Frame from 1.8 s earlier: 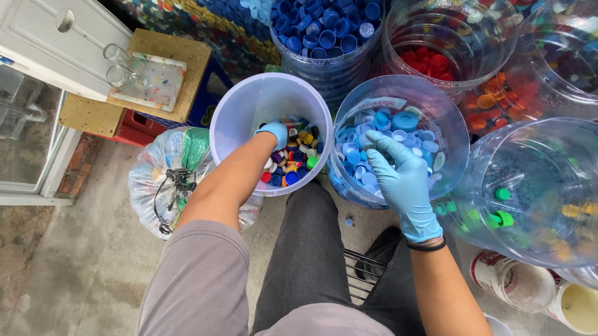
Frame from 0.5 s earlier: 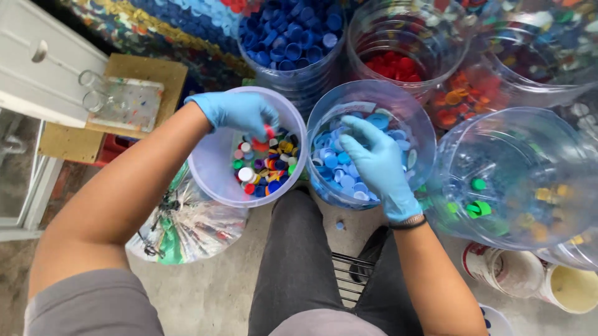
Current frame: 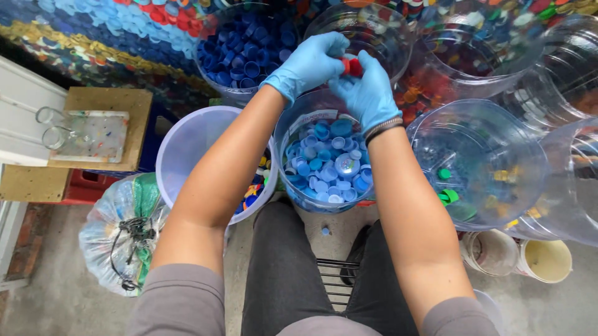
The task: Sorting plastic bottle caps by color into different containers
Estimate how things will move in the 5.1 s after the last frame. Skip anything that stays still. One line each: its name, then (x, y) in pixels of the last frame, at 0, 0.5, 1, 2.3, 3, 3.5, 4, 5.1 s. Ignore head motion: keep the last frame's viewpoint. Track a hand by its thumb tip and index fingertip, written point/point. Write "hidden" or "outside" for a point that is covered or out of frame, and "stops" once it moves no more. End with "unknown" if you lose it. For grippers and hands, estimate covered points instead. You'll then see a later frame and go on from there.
red bottle cap: (352, 67) (378, 50) hidden hidden hidden hidden hidden hidden
yellow bottle cap: hidden hidden hidden hidden hidden hidden (241, 143) (274, 145)
left hand: (342, 67)/(349, 46) (306, 34)/(314, 22) (219, 132)/(222, 132) (238, 183)/(238, 174) (234, 168)/(236, 168) (245, 153)/(249, 154) (248, 151)/(245, 134) (264, 169)/(251, 138)
right hand: (362, 53)/(345, 53) (389, 34)/(379, 36) (389, 13)/(374, 15) (316, 137)/(304, 122) (323, 149)/(311, 134) (309, 151)/(300, 137) (252, 157)/(247, 149) (272, 149)/(271, 136)

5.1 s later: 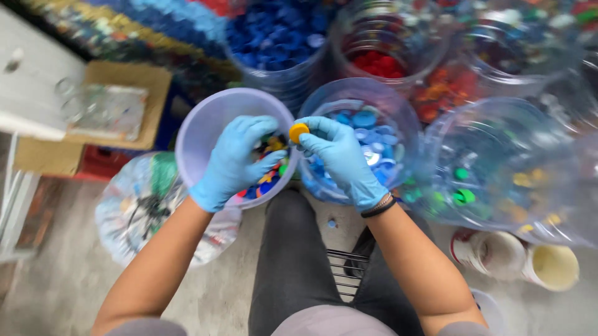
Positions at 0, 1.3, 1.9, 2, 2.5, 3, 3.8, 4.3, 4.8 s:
left hand: (288, 155)/(277, 123) (249, 171)/(253, 170) (268, 175)/(265, 148) (273, 170)/(276, 138) (272, 157)/(277, 137) (267, 152)/(271, 139) (270, 154)/(272, 144) (253, 147)/(261, 138) (248, 150)/(252, 139)
right hand: (297, 136)/(296, 123) outside (445, 199)/(441, 175) (407, 199)/(402, 175) (364, 199)/(358, 180) (373, 202)/(366, 183) (375, 204)/(368, 185) (293, 184)/(290, 150) (245, 153)/(238, 134)

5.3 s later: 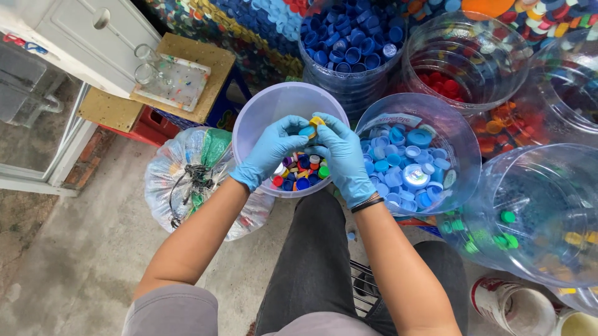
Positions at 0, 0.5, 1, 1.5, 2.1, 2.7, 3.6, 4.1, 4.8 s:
nested yellow bottle caps: (313, 127) (323, 143) (409, 173) outside hidden hidden hidden hidden hidden
teal bottle cap: hidden (313, 131) (327, 134) (323, 130) (361, 158) hidden hidden hidden hidden
green bottle cap: (323, 172) hidden hidden hidden hidden hidden (328, 166) (321, 140) (511, 205)
left hand: (310, 138)/(307, 123) (319, 139)/(312, 113) (331, 145)/(332, 125) (326, 133)/(328, 124) (359, 170)/(365, 150) (388, 151)/(387, 116) (324, 178)/(323, 170) (327, 153)/(335, 124) (366, 177)/(379, 142)
right hand: (317, 124)/(316, 113) (327, 124)/(320, 118) (419, 169)/(413, 149) outside outside (597, 242)/(577, 206) (480, 232)/(466, 208) (403, 223)/(413, 198) (537, 217)/(552, 197)

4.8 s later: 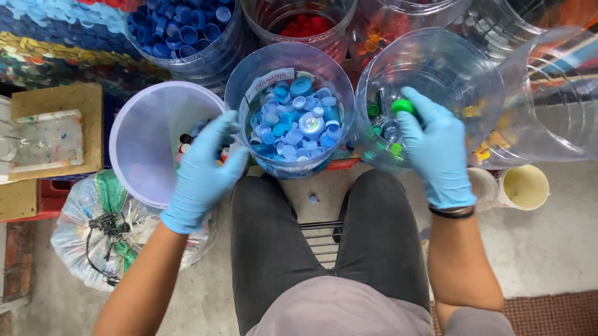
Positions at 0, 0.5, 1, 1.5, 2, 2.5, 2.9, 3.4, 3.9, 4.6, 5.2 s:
green bottle cap: (402, 108) (421, 141) stops
dark blue bottle cap: hidden hidden hidden (196, 173) (176, 157) (168, 150) (169, 146) hidden hidden hidden (159, 6)
left hand: (246, 149)/(235, 110) (224, 186)/(213, 168) (224, 184)/(219, 178) (213, 166)/(218, 165) (194, 142)/(199, 139) (180, 124)/(191, 131) (185, 123)/(192, 122) (115, 39)/(169, 20) unknown
right hand: (399, 112)/(401, 89) (437, 123)/(440, 105) (366, 163)/(359, 145) (351, 172)/(343, 156) (280, 190)/(269, 172) (182, 163)/(179, 149) (180, 150)/(184, 143) (207, 169)/(199, 157) (215, 165)/(202, 154) (243, 191)/(231, 180) (260, 172)/(263, 131)

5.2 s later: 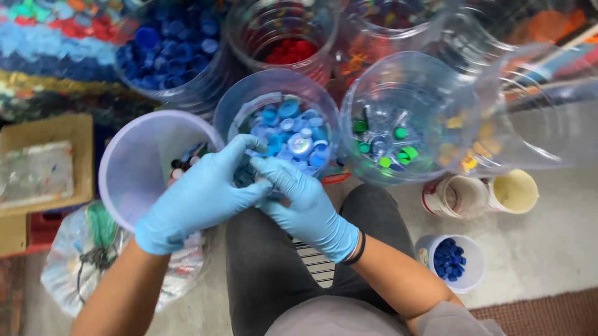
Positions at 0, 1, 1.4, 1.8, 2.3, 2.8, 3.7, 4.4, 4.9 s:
translucent white bottle cap: hidden hidden hidden hidden (173, 155) (154, 155) (173, 149) (185, 156) (317, 99)
gold bottle cap: hidden hidden hidden hidden hidden (146, 167) (151, 177) (149, 179) (146, 183)
bunch of purple, orange, red and white caps: hidden hidden hidden hidden (172, 168) (164, 172) (165, 170) (164, 171) (162, 175)
left hand: (268, 180)/(266, 147) (189, 191)/(190, 186) (205, 189)/(195, 178) (209, 190)/(206, 179) (179, 166)/(182, 158) (152, 160)/(162, 150) (148, 167)/(160, 152) (146, 167)/(159, 154) (146, 171)/(156, 161)
right hand: (251, 195)/(252, 156) (538, 9)/outside (460, 142)/(434, 115) (367, 202)/(353, 185) (290, 217)/(276, 202) (176, 171)/(160, 146) (168, 151)/(158, 138) (180, 154)/(172, 146) (311, 112)/(312, 75)

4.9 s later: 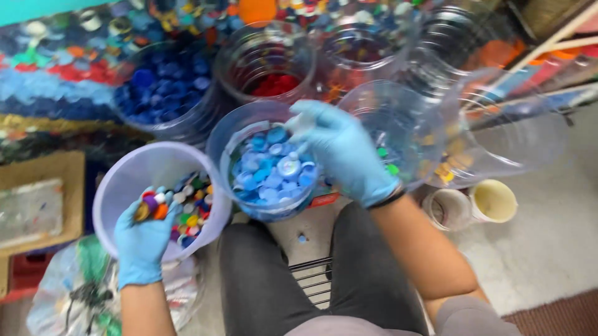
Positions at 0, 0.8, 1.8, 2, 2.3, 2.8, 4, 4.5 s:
gold bottle cap: (141, 213) (158, 209) (167, 216) (221, 197) (415, 150) (523, 119) hidden hidden
bunch of purple, orange, red and white caps: (156, 204) (174, 201) (178, 207) (179, 208) (169, 211) (172, 209) (178, 217) (188, 212)
left hand: (141, 201)/(151, 191) (145, 200)/(168, 188) (143, 202)/(168, 191) (146, 202)/(169, 193) (141, 210)/(160, 202) (147, 210)/(164, 197) (163, 213)/(172, 201) (167, 207)/(176, 198)
right hand: (295, 136)/(294, 104) (471, 34)/(467, 22) (171, 225)/(151, 208) (216, 213)/(211, 180) (398, 163)/(408, 139) (509, 124)/(525, 109) (184, 232)/(181, 213) (182, 227)/(194, 212)

